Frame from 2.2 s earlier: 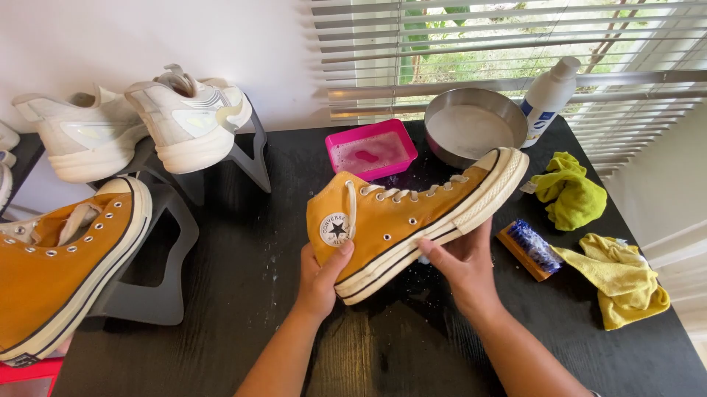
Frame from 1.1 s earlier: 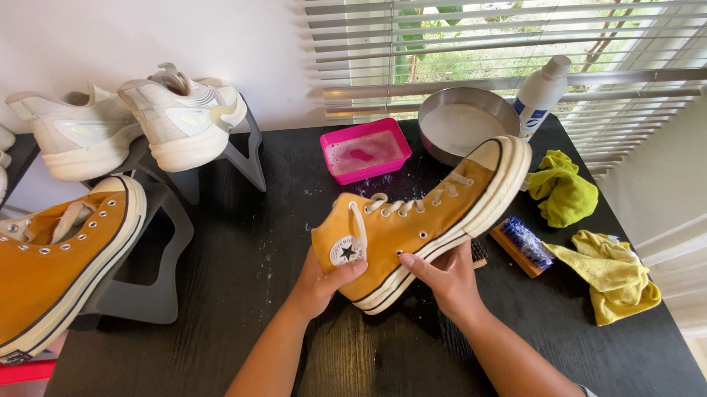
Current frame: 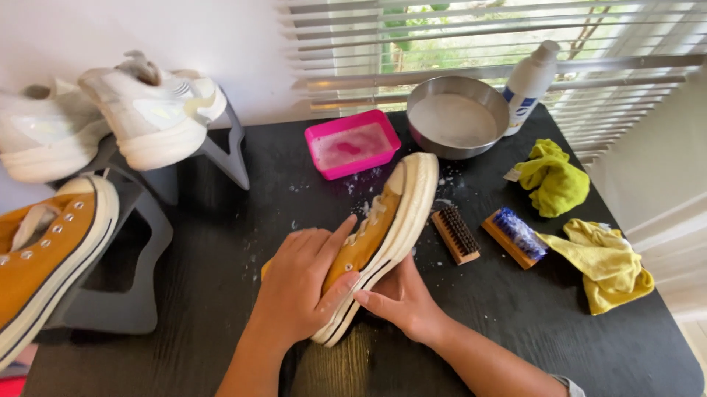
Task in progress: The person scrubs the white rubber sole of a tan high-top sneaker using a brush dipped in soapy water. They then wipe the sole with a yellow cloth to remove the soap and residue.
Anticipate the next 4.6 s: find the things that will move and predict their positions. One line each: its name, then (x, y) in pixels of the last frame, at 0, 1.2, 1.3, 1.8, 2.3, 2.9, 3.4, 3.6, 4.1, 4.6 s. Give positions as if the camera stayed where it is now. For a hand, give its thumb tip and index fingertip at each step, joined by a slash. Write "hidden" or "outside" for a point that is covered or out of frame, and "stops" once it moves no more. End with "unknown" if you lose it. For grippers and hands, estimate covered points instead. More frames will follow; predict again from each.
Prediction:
tan high-top sneaker: (373, 245) (342, 234) (349, 235) (364, 246) (375, 245) (355, 239) (344, 242) (351, 242) (338, 248) (300, 278)
yellow cloth: (605, 265) (623, 287) (625, 291) (627, 304) stops
left hand: (356, 270)/(354, 217) (316, 280)/(315, 271) (322, 282)/(321, 269) (338, 273)/(345, 268) (355, 303)/(347, 272) (332, 270)/(337, 258) (325, 255)/(336, 268) (334, 256)/(349, 252) (324, 245)/(335, 245) (290, 260)/(295, 278)
right hand: (361, 292)/(369, 229) (607, 290)/(647, 283) (607, 280)/(650, 270) (385, 311)/(391, 227) (382, 293)/(377, 266) (383, 279)/(393, 214) (376, 297)/(384, 217) (375, 299)/(384, 217) (358, 297)/(366, 226) (345, 316)/(336, 267)

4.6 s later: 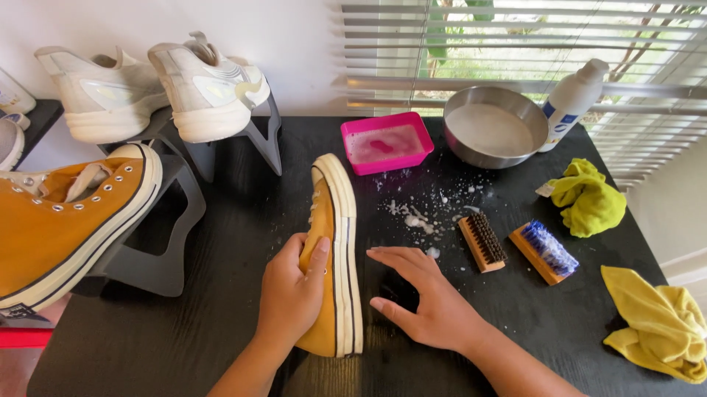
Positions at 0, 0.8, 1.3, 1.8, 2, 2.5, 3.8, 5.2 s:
tan high-top sneaker: (331, 259) (326, 239) stops
wooden brush with blue bristles: (544, 251) (544, 251) (542, 254) (535, 128) (498, 114) (482, 131) (504, 109) (485, 127)
left hand: (325, 240)/(326, 259) (316, 219)/(323, 234) (318, 220)/(326, 232) (320, 221)/(328, 235) (318, 222)/(328, 231) (316, 222)/(325, 232) stops
right hand: (373, 301)/(367, 253) (513, 264)/(548, 229) (541, 281)/(573, 271) (531, 104)/(546, 95) (483, 121)/(503, 97) (470, 125)/(486, 119) (511, 92)/(502, 93) (472, 138)/(481, 122)

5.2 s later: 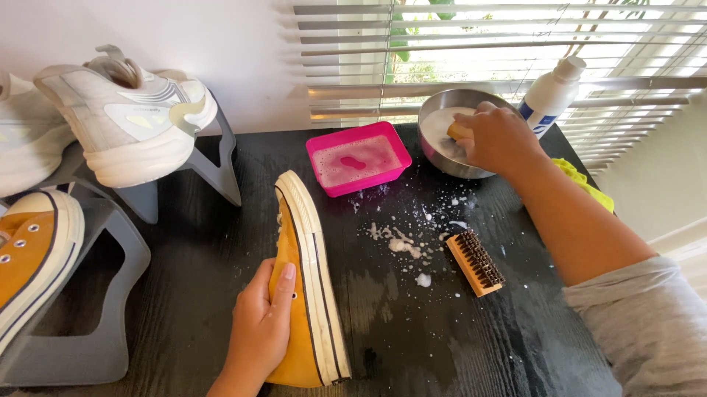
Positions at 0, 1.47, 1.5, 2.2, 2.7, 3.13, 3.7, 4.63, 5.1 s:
wooden brush with blue bristles: (461, 130) (466, 132) (465, 133) (481, 117) (482, 113) (478, 112) stops
right hand: (450, 145)/(457, 125) (467, 140)/(458, 117) (471, 142)/(458, 119) (482, 111)/(486, 79) (490, 128)/(475, 88) (472, 121)/(477, 83) (481, 119)/(505, 63) (465, 124)/(479, 89) (466, 126)/(478, 94)

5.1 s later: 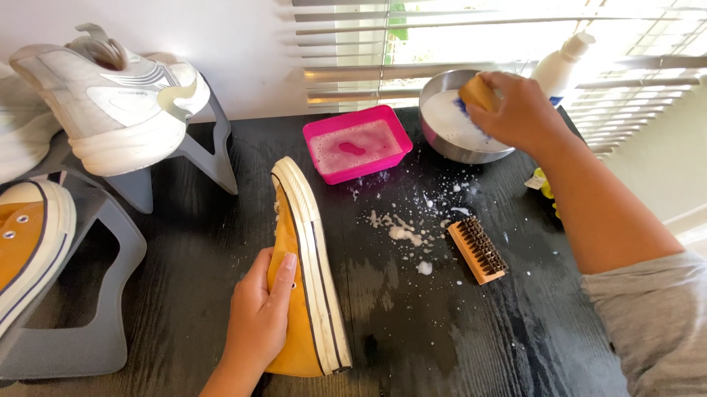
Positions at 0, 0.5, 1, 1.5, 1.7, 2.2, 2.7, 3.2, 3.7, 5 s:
wooden brush with blue bristles: (477, 97) (469, 114) (475, 99) (475, 99) (473, 99) (475, 86) (349, 130) (342, 144) (346, 143) (352, 116)
right hand: (469, 110)/(482, 77) (462, 129)/(474, 101) (468, 113)/(478, 84) (471, 115)/(478, 83) (467, 113)/(477, 81) (473, 101)/(473, 69) (364, 139)/(337, 121) (356, 148)/(327, 137) (368, 144)/(337, 133) (368, 131)/(353, 99)

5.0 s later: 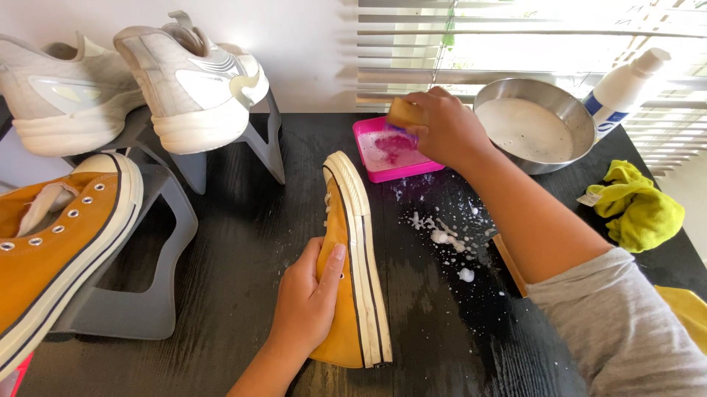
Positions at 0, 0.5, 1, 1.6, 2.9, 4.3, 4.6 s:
tan high-top sneaker: (349, 262) (348, 264) (350, 263) (347, 263) (348, 265) (373, 303) (373, 305)
wooden brush with blue bristles: (405, 117) (408, 123) (408, 127) (410, 124) (419, 123) outside (392, 393)
left hand: (340, 251)/(347, 259) (340, 250)/(348, 256) (341, 250)/(348, 258) (338, 250)/(345, 259) (343, 251)/(346, 262) (376, 279)/(363, 301) (378, 282)/(363, 305)
right hand: (420, 132)/(408, 100) (426, 138)/(409, 105) (413, 141)/(409, 109) (414, 135)/(413, 104) (420, 125)/(428, 98) outside/(368, 393) outside/(366, 376)

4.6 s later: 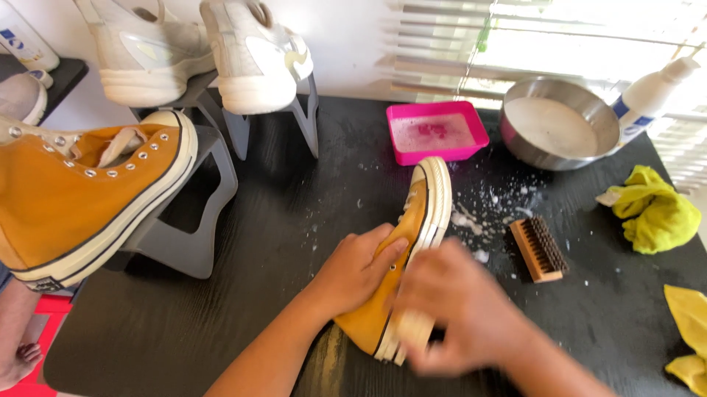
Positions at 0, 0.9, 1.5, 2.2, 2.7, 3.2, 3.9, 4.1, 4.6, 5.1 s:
wooden brush with blue bristles: (413, 328) (425, 280) (399, 357) (393, 360) (418, 298) (395, 371) (410, 370) (429, 296) (401, 343) (413, 342)
left hand: (405, 241)/(387, 263) (403, 239)/(387, 260) (400, 241)/(381, 261) (400, 242)/(379, 261) (402, 240)/(388, 261) (400, 244)/(381, 263) (403, 246)/(402, 250) (405, 248)/(401, 254) (405, 255)/(401, 242) (387, 280)/(382, 264)
right hand: (398, 330)/(391, 312) (405, 293)/(404, 274) (388, 368)/(378, 349) (381, 364)/(371, 355) (400, 307)/(401, 295) (375, 393)/(375, 374) outside/(392, 381) (407, 312)/(409, 293) (379, 370)/(384, 342) (399, 347)/(393, 332)

